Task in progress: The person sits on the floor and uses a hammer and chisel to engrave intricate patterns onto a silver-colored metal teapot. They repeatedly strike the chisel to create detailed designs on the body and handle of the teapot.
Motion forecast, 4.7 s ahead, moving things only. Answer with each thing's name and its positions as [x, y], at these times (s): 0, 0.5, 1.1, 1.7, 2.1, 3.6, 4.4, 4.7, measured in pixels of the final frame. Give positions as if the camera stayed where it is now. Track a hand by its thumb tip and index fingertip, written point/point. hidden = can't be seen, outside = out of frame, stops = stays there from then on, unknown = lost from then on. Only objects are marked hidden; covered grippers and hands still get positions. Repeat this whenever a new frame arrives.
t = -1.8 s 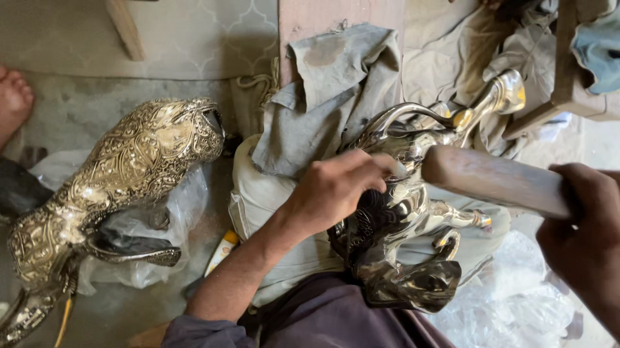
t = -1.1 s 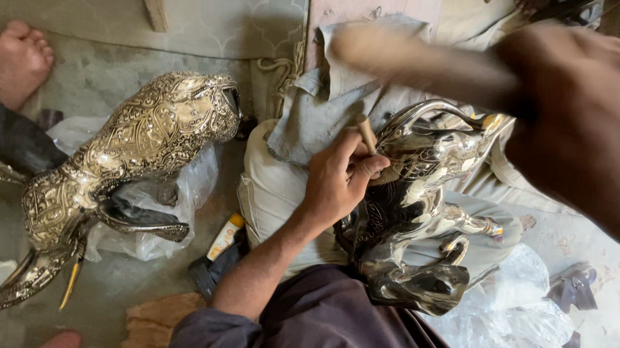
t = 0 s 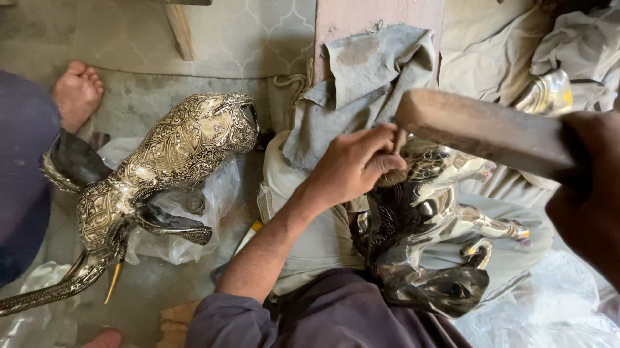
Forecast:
wooden mallet stick: [518, 140] [541, 218] [527, 233] [563, 231] [559, 212] [535, 170] [595, 223] [555, 258]
small chisel: [398, 143] [393, 242] [436, 259] [393, 228] [385, 162] [399, 167] [427, 185] [446, 226]
shiny silver elephant figure: [426, 201] [420, 164] [413, 163] [435, 184] [432, 200] [426, 198] stops
left hand: [407, 162]/[400, 146] [410, 264]/[399, 256] [454, 286]/[444, 272] [411, 249]/[406, 236] [393, 190]/[392, 160] [407, 184]/[399, 165] [418, 183]/[444, 187] [419, 189]/[437, 206]
right hand: [564, 170]/[553, 132] [505, 189]/[507, 193] [511, 214]/[503, 222] [525, 234]/[529, 237] [518, 246]/[546, 223] outside/[579, 138] [586, 243]/outside [573, 246]/[591, 239]

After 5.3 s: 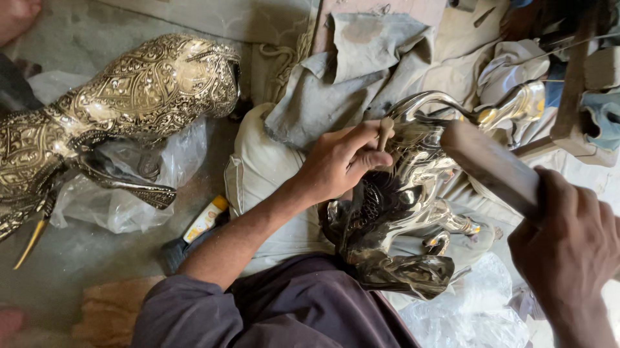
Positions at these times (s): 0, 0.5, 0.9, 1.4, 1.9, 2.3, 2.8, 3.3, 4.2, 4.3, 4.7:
wooden mallet stick: [509, 179] [509, 155] [491, 132] [383, 101] [332, 117] [430, 123] [526, 197] [524, 159] [512, 175] [544, 175] [593, 217]
small chisel: [384, 137] [388, 158] [377, 141] [334, 154] [341, 163] [355, 156] [405, 167] [389, 132] [405, 149] [407, 152] [415, 167]
left hand: [390, 160]/[387, 139] [391, 166]/[402, 140] [386, 160]/[382, 136] [351, 160]/[344, 162] [349, 164]/[340, 161] [373, 166]/[365, 162] [396, 172]/[411, 159] [397, 156]/[388, 136] [389, 162]/[413, 139] [391, 166]/[416, 136] [392, 163]/[425, 154]
right hand: [541, 211]/[553, 182] [542, 188]/[538, 157] [531, 162]/[521, 132] [396, 80]/[385, 58] [359, 97]/[339, 72] [465, 118]/[448, 96] [565, 218]/[565, 179] [557, 194]/[553, 162] [547, 199]/[547, 165] [532, 199]/[560, 165] [517, 206]/[551, 194]

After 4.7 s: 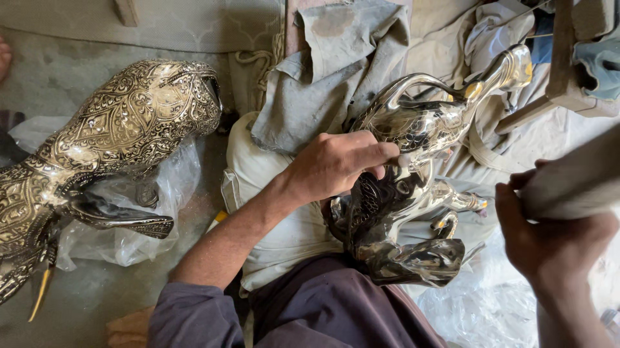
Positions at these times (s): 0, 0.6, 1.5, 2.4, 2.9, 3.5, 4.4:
wooden mallet stick: [576, 184] [555, 252] [507, 153] [404, 78] [435, 102] [478, 116] [518, 203]
small chisel: [397, 160] [402, 211] [395, 141] [342, 126] [339, 133] [351, 144] [404, 179]
left hand: [375, 159]/[403, 148] [390, 177]/[395, 188] [372, 148]/[393, 125] [358, 140]/[346, 142] [350, 138]/[340, 131] [368, 160]/[357, 152] [378, 163]/[406, 170]
right hand: [502, 183]/[533, 167] [508, 193]/[534, 197] [529, 181]/[533, 160] [455, 72]/[442, 52] [488, 116]/[469, 73] [477, 160]/[493, 121] [509, 214]/[529, 207]

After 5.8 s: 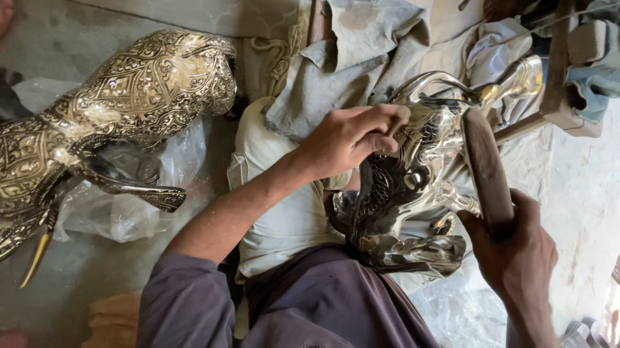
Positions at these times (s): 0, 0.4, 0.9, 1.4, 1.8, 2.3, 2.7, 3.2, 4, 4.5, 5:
wooden mallet stick: [489, 179] [495, 163] [494, 139] [478, 126] [466, 139] [455, 150] [491, 160] [469, 148] [526, 250] [547, 176] [513, 153]
small chisel: [395, 125] [411, 135] [404, 131] [382, 133] [377, 140] [377, 146] [372, 129] [393, 141] [413, 184] [405, 135] [401, 136]
left hand: [396, 144]/[402, 120] [397, 146]/[416, 119] [400, 149]/[410, 126] [392, 153]/[390, 134] [387, 151]/[378, 144] [380, 155]/[380, 145] [388, 146]/[381, 131] [398, 155]/[395, 138] [403, 163]/[421, 171] [396, 151]/[411, 132] [393, 153]/[405, 132]
right hand: [466, 217]/[512, 193] [504, 212]/[527, 172] [537, 164]/[547, 133] [514, 158]/[527, 110] [511, 168]/[519, 121] [513, 178]/[510, 145] [496, 186]/[532, 151] [514, 178]/[528, 162] [500, 193]/[533, 193] [502, 199]/[543, 188] [526, 178]/[541, 165]

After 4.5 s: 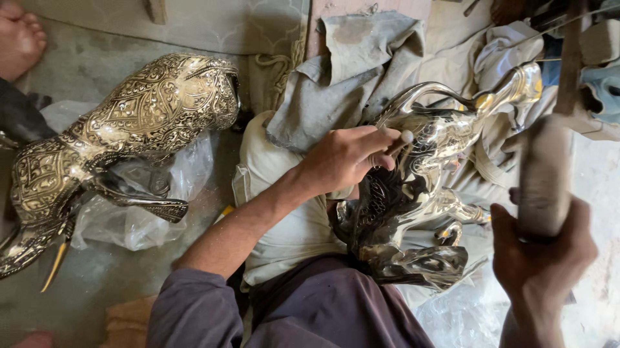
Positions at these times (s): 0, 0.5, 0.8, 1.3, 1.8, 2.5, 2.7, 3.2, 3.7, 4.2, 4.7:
wooden mallet stick: [542, 184] [505, 161] [531, 168] [569, 163] [511, 142] [532, 191] [517, 213] [549, 290] [540, 211] [459, 130] [354, 130]
small chisel: [398, 144] [394, 145] [363, 129] [403, 131] [408, 148] [421, 169] [417, 181] [426, 210] [326, 149] [327, 162] hidden
left hand: [390, 160]/[403, 140] [388, 161]/[398, 141] [378, 148]/[370, 137] [413, 155]/[403, 134] [416, 165]/[412, 140] [413, 184]/[431, 155] [405, 183]/[431, 164] [407, 187]/[429, 195] [346, 158]/[340, 151] [346, 168]/[337, 163] [356, 172]/[351, 163]
right hand: [498, 208]/[539, 196] [520, 186]/[532, 173] [495, 200]/[531, 191] [518, 198]/[569, 180] [557, 161]/[561, 125] [559, 203]/[567, 177] [548, 217]/[558, 201] [508, 222]/[549, 224] [490, 224]/[530, 214] [488, 152]/[496, 122] [353, 124]/[372, 111]

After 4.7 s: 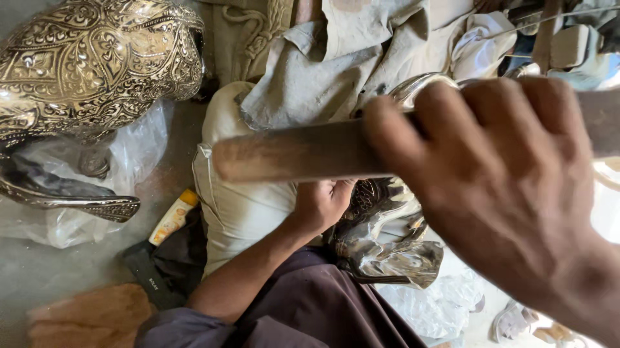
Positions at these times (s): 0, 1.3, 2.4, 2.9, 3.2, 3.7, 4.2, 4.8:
wooden mallet stick: [397, 145] [386, 154] [504, 179] [510, 226] [493, 247] [498, 240] [523, 209] [506, 256]
small chisel: hidden hidden hidden [426, 190] [428, 207] [405, 166] [387, 174] [429, 206]
left hand: [365, 172]/[361, 163] [363, 182]/[360, 181] [391, 187]/[394, 176] [414, 186]/[445, 182] [423, 189]/[436, 198] [414, 183]/[416, 166] [410, 183]/[412, 165] [409, 193]/[448, 200]
right hand: [397, 138]/[423, 125] [403, 134]/[387, 106] [576, 207]/[564, 154] [541, 242]/[555, 228] [511, 262]/[522, 257] [471, 241]/[487, 256] [545, 213]/[562, 205] [492, 252]/[519, 246]

